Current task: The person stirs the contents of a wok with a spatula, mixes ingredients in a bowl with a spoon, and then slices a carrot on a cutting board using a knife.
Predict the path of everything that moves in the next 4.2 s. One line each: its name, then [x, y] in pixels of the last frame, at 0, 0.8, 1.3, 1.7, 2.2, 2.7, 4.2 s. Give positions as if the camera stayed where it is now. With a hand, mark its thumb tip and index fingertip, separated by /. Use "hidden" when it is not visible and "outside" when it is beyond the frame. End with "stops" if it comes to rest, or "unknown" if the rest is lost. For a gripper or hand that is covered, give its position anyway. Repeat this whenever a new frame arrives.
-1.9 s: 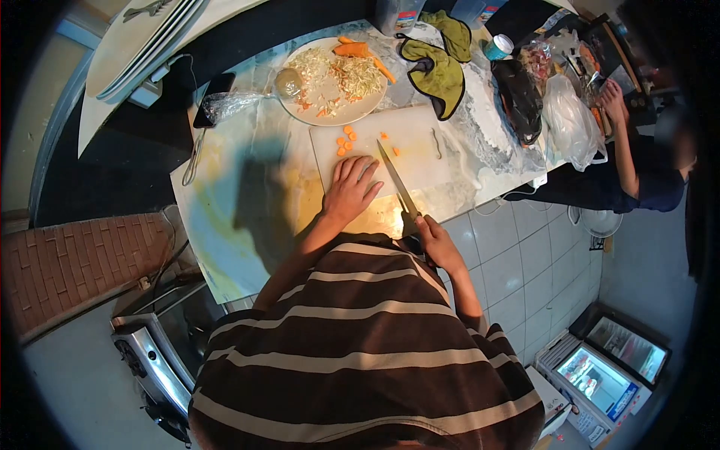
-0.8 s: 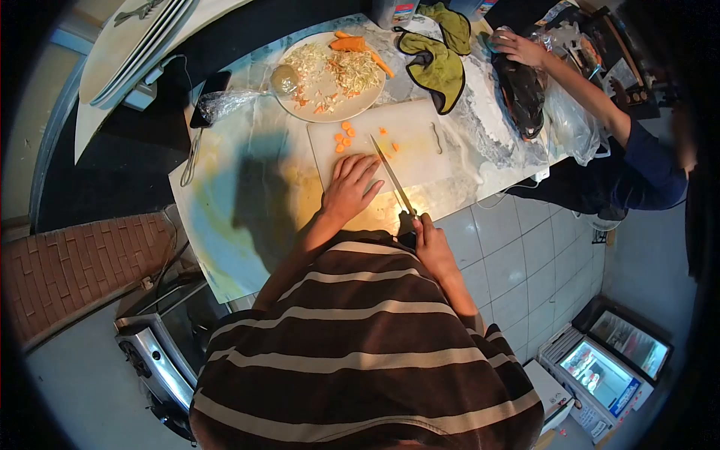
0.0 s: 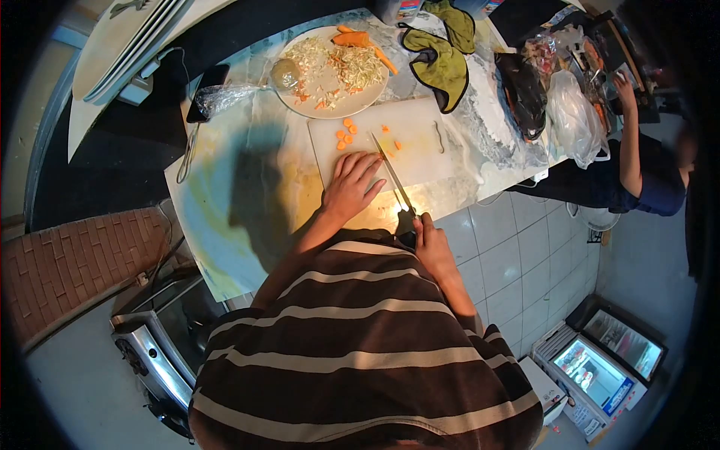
large kitchen knife: [403, 191] [402, 190] [403, 190] [405, 190] [407, 190] [407, 186] [419, 192]
small carrot piece: [380, 156] [381, 155] [381, 156] [374, 157] [365, 159] [355, 160] hidden
left hand: [382, 179]/[378, 157] [382, 179]/[380, 157] [381, 178]/[379, 156] [373, 168]/[367, 148] [372, 168]/[367, 150] [369, 157]/[361, 142] [382, 129]/[390, 122]
right hand: [416, 218]/[420, 221] [416, 218]/[423, 222] [417, 218]/[424, 222] [417, 215]/[425, 216] [422, 205]/[424, 210] [427, 201]/[425, 227] [433, 212]/[429, 221]

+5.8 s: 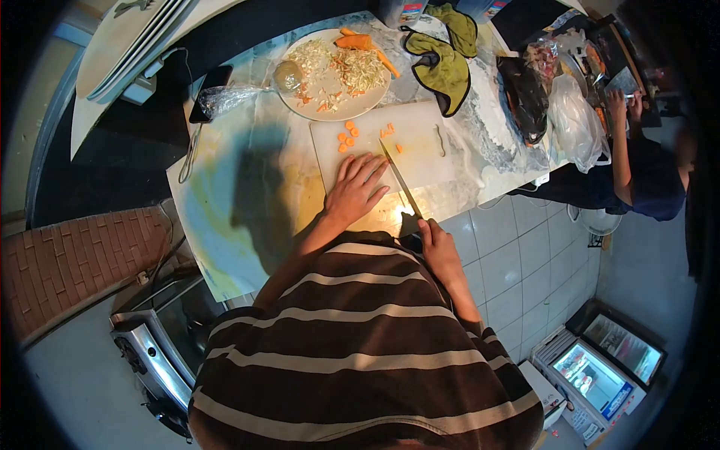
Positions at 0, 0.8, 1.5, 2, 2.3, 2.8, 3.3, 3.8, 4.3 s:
large kitchen knife: [411, 198] [409, 197] [408, 195] [408, 190] [411, 190] [418, 188] [426, 194] [428, 187] [415, 202]
right hand: [421, 218]/[425, 229] [421, 219]/[426, 226] [419, 219]/[429, 224] [427, 203]/[425, 208] [430, 203]/[429, 229] [440, 203]/[436, 230] [444, 210]/[438, 234] [438, 205]/[438, 216] [430, 217]/[429, 226]

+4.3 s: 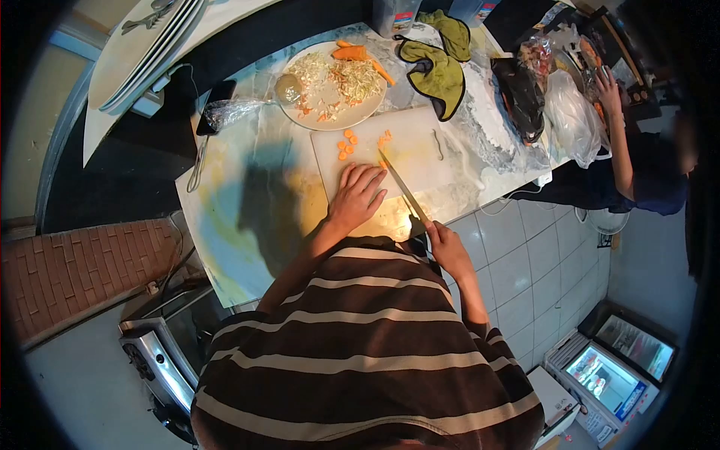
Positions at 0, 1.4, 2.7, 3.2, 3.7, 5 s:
left hand: [382, 189]/[384, 169] [380, 183]/[377, 164] [367, 178]/[371, 161] stops
right hand: [428, 219]/[429, 229] [417, 218]/[422, 228] [412, 220]/[418, 229] [414, 219]/[423, 225] [418, 210]/[415, 226] [413, 222]/[419, 229]

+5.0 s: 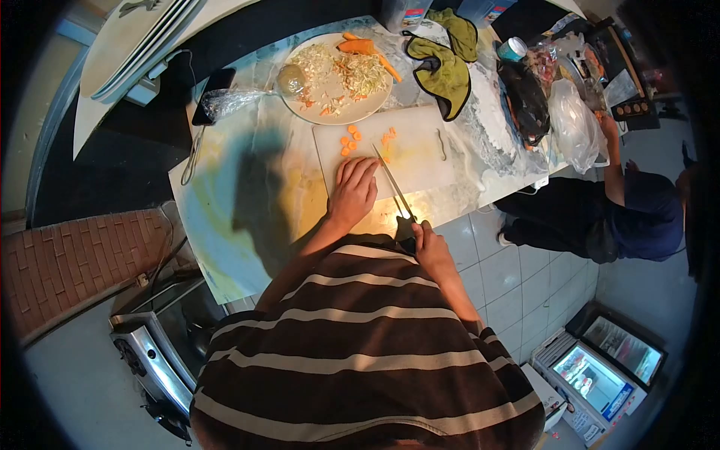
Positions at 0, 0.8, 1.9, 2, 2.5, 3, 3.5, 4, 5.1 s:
large kitchen knife: [405, 202] [405, 204] [412, 202] [412, 202] [430, 199] [430, 203] [432, 203] [437, 206] [473, 178]
small carrot piece: [378, 161] hidden [361, 169] stops
left hand: [373, 177]/[376, 160] [369, 176]/[373, 159] [366, 151]/[363, 145] [377, 152]/[381, 152] [384, 139]/[385, 138] [382, 166]/[384, 154] [382, 162]/[380, 159] [384, 160]/[392, 149] [376, 184]/[372, 164]
right hand: [415, 222]/[421, 229] [419, 219]/[415, 228] [432, 219]/[428, 244] [434, 220]/[429, 245] [445, 216]/[436, 240] [444, 220]/[435, 242] [448, 221]/[437, 241] [451, 223]/[440, 244] [475, 192]/[464, 209]

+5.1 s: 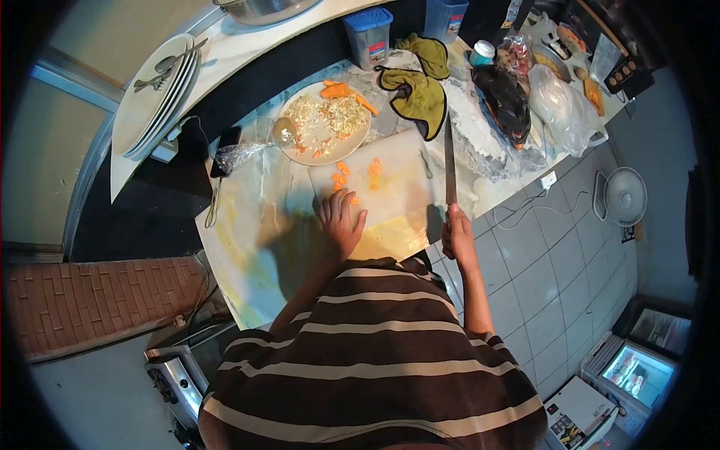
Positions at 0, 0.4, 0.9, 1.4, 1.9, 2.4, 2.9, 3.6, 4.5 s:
large kitchen knife: [451, 187] [431, 174] [422, 179] [411, 172] [407, 165] [408, 165] [410, 158] [411, 193] [407, 196]
small carrot piece: [354, 200] [354, 200] [354, 200] [354, 200] [354, 200] [354, 200] [354, 200] [370, 188] [374, 185]
left hand: [364, 210]/[356, 192] [361, 208]/[348, 191] [362, 207]/[350, 190] [348, 202]/[331, 186] [346, 199]/[330, 184] [341, 197]/[322, 186] [342, 198]/[324, 188] [375, 196]/[365, 188] [381, 199]/[375, 185]
right hand: [455, 200]/[449, 219] [437, 183]/[434, 199] [431, 191]/[426, 208] [424, 186]/[421, 200] [426, 174]/[425, 192] [428, 164]/[434, 183] [430, 159]/[432, 181] [431, 195]/[435, 200] [425, 204]/[430, 210]

